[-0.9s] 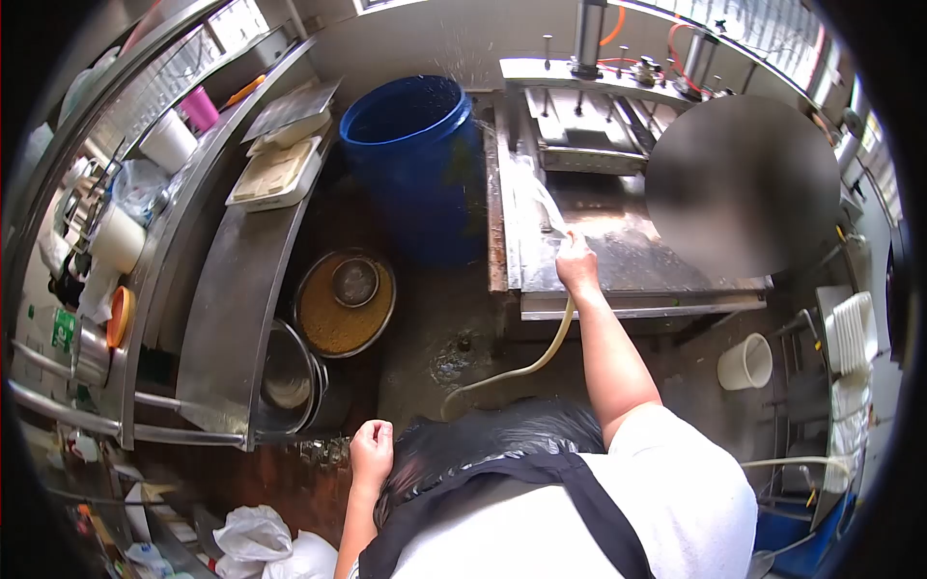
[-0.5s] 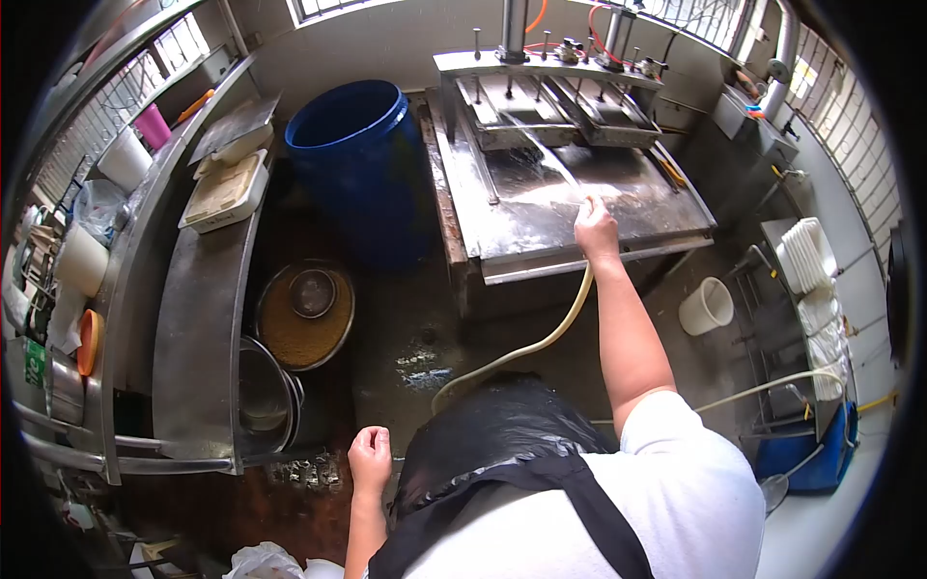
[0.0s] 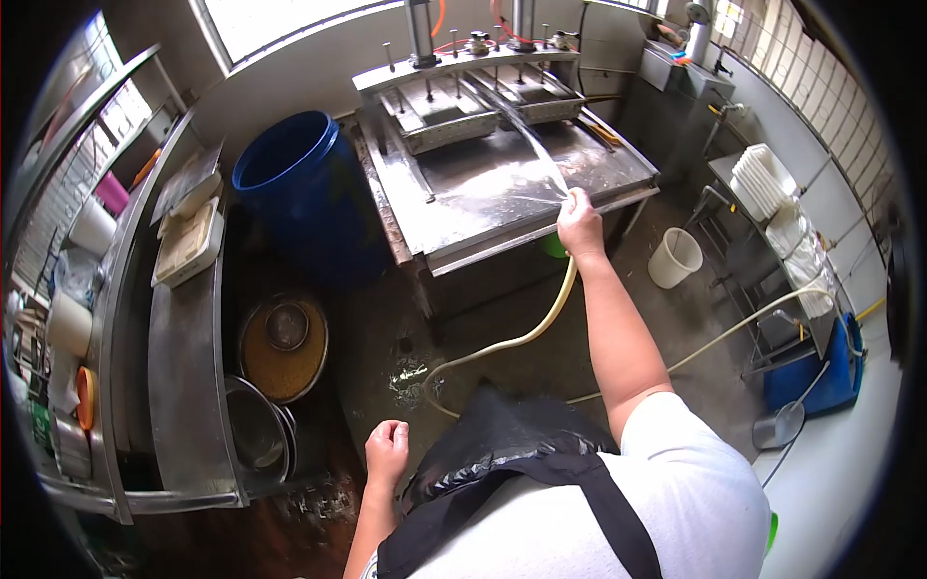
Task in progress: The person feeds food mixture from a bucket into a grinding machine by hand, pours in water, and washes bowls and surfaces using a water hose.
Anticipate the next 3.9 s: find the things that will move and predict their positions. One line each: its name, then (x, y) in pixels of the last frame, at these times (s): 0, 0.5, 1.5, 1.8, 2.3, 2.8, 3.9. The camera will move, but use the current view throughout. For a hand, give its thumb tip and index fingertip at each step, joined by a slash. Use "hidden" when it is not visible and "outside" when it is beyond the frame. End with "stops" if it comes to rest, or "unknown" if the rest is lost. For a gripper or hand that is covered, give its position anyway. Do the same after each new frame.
pale yellow water hose: (559, 301) (652, 336) (690, 288) (681, 251) (652, 216) (652, 185) (672, 242)
left hand: (402, 425)/(401, 428) (522, 382)/(515, 385) (630, 283)/(621, 283) (665, 255)/(657, 265) (646, 235)/(635, 247) (648, 198)/(647, 219) (679, 249)/(670, 271)
right hand: (568, 199)/(569, 192) (637, 251)/(628, 249) (695, 231)/(691, 231) (690, 208)/(686, 210) (665, 190)/(658, 194) (683, 266)/(681, 270) (671, 220)/(672, 224)

